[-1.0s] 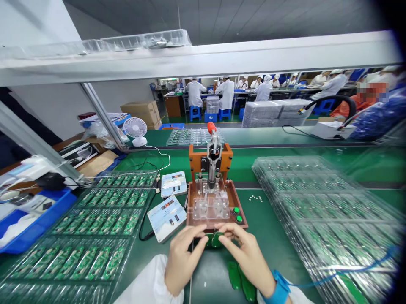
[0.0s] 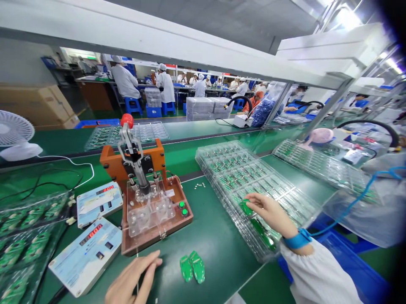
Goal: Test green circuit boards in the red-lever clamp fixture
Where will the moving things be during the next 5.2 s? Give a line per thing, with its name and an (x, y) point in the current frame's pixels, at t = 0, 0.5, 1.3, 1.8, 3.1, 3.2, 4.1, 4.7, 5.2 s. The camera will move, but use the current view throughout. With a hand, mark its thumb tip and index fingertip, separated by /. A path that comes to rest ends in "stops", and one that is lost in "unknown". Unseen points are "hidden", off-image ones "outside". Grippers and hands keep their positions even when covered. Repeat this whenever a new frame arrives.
red-handled clamp lever: (127, 121) (127, 121) (127, 121) (127, 121) (127, 121) (127, 121) (128, 123) (108, 188) (132, 183)
green circuit board: (186, 269) (186, 269) (187, 267) (176, 272) (143, 222) (143, 223) (139, 222) stops
green circuit board: (198, 268) (198, 268) (199, 269) (191, 263) (162, 214) (161, 215) (155, 217) stops
right hand: (246, 202)/(244, 201) (237, 194)/(238, 194) (202, 287)/(197, 268) (194, 277)/(192, 261) (163, 219)/(161, 215) (163, 219)/(160, 215) (128, 106)/(130, 112) (129, 195)/(71, 176) (151, 208)/(116, 207)

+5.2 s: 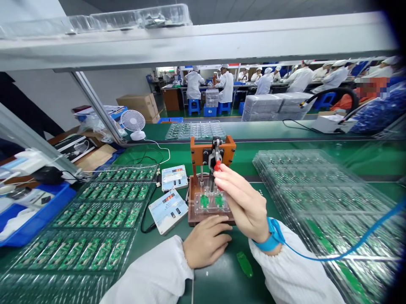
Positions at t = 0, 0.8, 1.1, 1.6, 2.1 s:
left hand: (227, 243)/(232, 241) (177, 204)/(177, 194) (178, 216)/(177, 182) (180, 215)/(179, 183) (173, 216)/(174, 183)

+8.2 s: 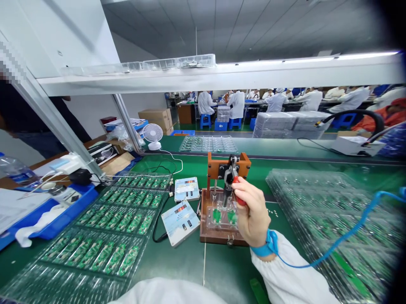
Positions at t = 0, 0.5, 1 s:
red-handled clamp lever: (238, 187) (233, 133) (231, 137)
right hand: (241, 203)/(234, 190) (229, 120)/(226, 129) (251, 152)/(248, 149)

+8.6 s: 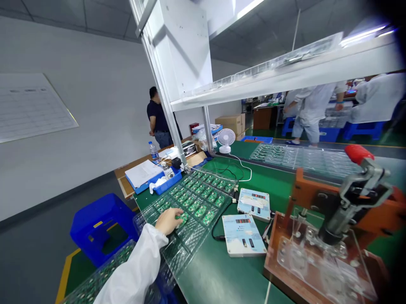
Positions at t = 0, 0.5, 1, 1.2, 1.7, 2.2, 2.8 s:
bunch of green circuit boards: (182, 220) (212, 253) outside outside outside outside outside
left hand: (180, 221)/(182, 213) (177, 215)/(180, 209) outside outside outside outside outside

